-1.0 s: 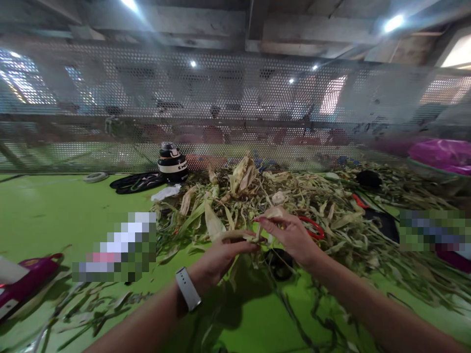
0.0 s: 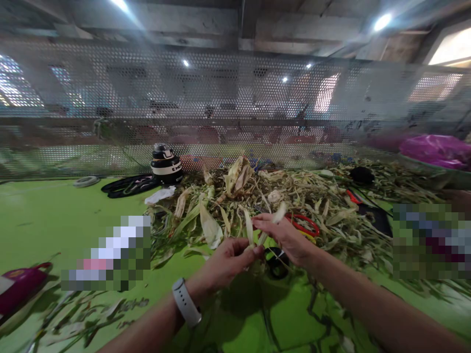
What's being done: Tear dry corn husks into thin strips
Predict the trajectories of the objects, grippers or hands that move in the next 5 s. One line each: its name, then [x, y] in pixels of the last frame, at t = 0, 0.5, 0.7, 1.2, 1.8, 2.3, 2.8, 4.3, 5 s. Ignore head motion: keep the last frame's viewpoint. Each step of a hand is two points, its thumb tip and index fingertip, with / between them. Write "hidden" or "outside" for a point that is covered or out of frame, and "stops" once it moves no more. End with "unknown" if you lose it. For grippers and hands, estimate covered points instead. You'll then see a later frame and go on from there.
twisted bunch of corn husk strips: [256, 245] [263, 249] [262, 256] [256, 245] [241, 228] [240, 230] [239, 232] [240, 233] [242, 227]
left hand: [264, 249]/[256, 265] [261, 248]/[252, 274] [265, 258]/[268, 278] [260, 245]/[260, 262] [238, 222]/[244, 220] [241, 224]/[249, 218] [237, 221]/[239, 221] [243, 227]/[247, 227] [236, 220]/[248, 222]
right hand: [252, 225]/[250, 230] [250, 228]/[252, 234] [246, 233]/[253, 240] [251, 225]/[261, 235] [256, 220]/[257, 223] [247, 243]/[249, 250] [249, 241]/[253, 245] [247, 240]/[251, 247] [254, 230]/[257, 235]

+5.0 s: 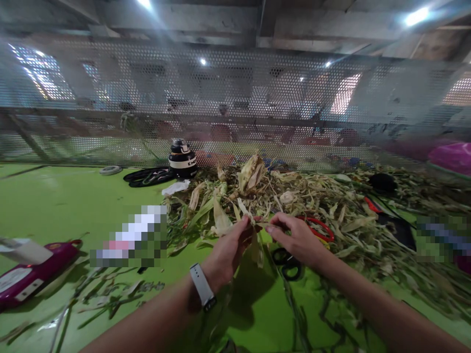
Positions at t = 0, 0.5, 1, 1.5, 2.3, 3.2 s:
twisted bunch of corn husk strips: [255, 225] [259, 236] [267, 238] [268, 245] [262, 236] [260, 233]
left hand: [250, 217]/[261, 221] [235, 201]/[235, 188] [266, 236]/[271, 243] [272, 245]/[267, 254] [265, 234]/[258, 244] [266, 232]/[260, 236]
right hand: [268, 229]/[270, 234] [271, 231]/[270, 237] [271, 230]/[273, 232] [269, 223]/[271, 224] [268, 221]/[274, 230] [263, 243]/[269, 251]

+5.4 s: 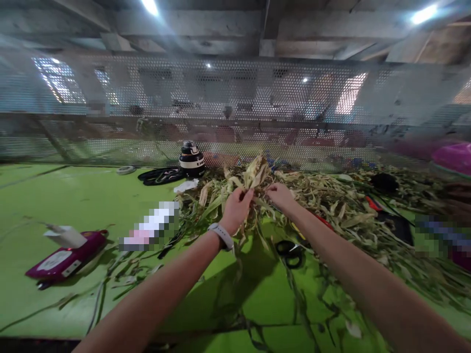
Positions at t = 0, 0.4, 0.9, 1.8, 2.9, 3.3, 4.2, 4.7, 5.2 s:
twisted bunch of corn husk strips: [255, 200] [248, 208] [249, 217] [254, 216] [258, 217] [254, 213] [257, 214] [259, 213] [251, 217]
left hand: [256, 192]/[255, 195] [248, 202]/[250, 202] [253, 209]/[252, 207] [254, 220]/[265, 218] [263, 220]/[262, 215] [258, 216]/[256, 211] [257, 221]/[258, 208] [260, 217]/[258, 210] [252, 208]/[245, 204]
right hand: [264, 189]/[263, 188] [256, 222]/[257, 220] [254, 225]/[256, 231] [261, 216]/[265, 222] [263, 211]/[264, 216] [260, 213]/[262, 218] [262, 215]/[262, 219] [261, 214]/[263, 218] [254, 225]/[259, 232]

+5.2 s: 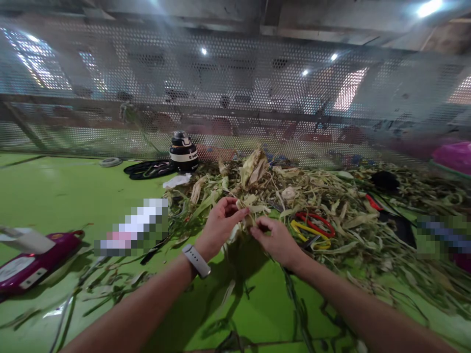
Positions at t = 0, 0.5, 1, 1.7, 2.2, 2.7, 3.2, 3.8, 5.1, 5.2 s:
twisted bunch of corn husk strips: [247, 218] [247, 215] [258, 214] [251, 214] [254, 219] [253, 217] [253, 223] [269, 245] [255, 217] [257, 220]
left hand: [249, 209]/[241, 203] [249, 213]/[246, 209] [258, 220]/[258, 218] [249, 215]/[246, 214] [258, 227]/[253, 226] [259, 224]/[253, 222] [260, 230]/[255, 237] [270, 252]/[262, 256] [260, 218]/[258, 227] [262, 219]/[258, 231]
right hand: [250, 227]/[256, 235] [253, 231]/[252, 230] [263, 211]/[265, 216] [269, 211]/[266, 201] [267, 211]/[265, 209] [260, 222]/[260, 211] [255, 223]/[258, 221] [264, 214]/[265, 216] [271, 213]/[264, 210] [265, 212]/[264, 214]

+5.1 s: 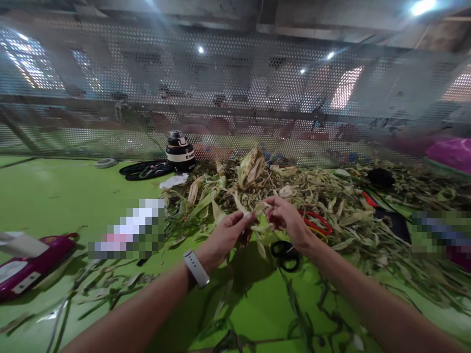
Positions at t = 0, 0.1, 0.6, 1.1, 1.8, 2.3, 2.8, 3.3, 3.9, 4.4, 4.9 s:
twisted bunch of corn husk strips: [252, 216] [255, 219] [256, 221] [251, 215] [251, 214] [251, 216] [247, 207] [248, 213] [251, 213] [248, 215] [254, 221]
left hand: [257, 216]/[256, 226] [259, 218]/[256, 230] [263, 223]/[255, 232] [249, 212]/[247, 218] [249, 213]/[245, 219] [257, 217]/[255, 220] [249, 209]/[253, 210] [253, 212]/[261, 212] [254, 212]/[259, 209] [252, 212]/[253, 212] [260, 220]/[259, 234]
right hand: [268, 211]/[261, 209] [262, 210]/[261, 213] [265, 201]/[267, 210] [257, 213]/[263, 226] [257, 215]/[260, 224] [256, 214]/[264, 228] [269, 203]/[273, 198] [247, 231]/[252, 238] [243, 234]/[246, 239] [244, 237]/[255, 249] [259, 211]/[259, 213]

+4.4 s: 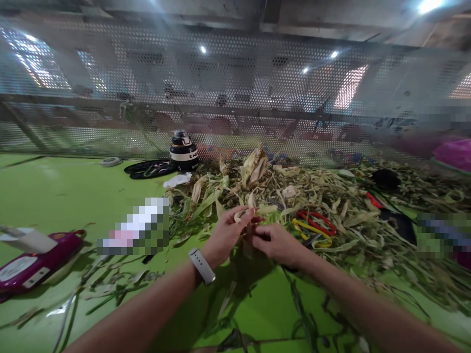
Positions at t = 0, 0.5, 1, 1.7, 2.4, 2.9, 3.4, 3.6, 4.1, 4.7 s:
twisted bunch of corn husk strips: [252, 215] [258, 221] [262, 228] [263, 226] [270, 232] [266, 228] [257, 218] [254, 219] [253, 211] [252, 217]
left hand: [257, 212]/[257, 212] [264, 220]/[263, 234] [271, 229]/[266, 241] [269, 227]/[266, 238] [266, 225]/[267, 232] [267, 226]/[264, 244] [258, 215]/[258, 215] [256, 213]/[256, 218] [248, 208]/[254, 206] [255, 210]/[256, 207]
right hand: [248, 237]/[259, 249] [263, 211]/[263, 213] [265, 212]/[266, 213] [261, 213]/[263, 215] [270, 200]/[274, 218] [264, 205]/[268, 217] [259, 216]/[261, 231] [256, 221]/[259, 233] [263, 213]/[263, 216] [251, 226]/[259, 238]

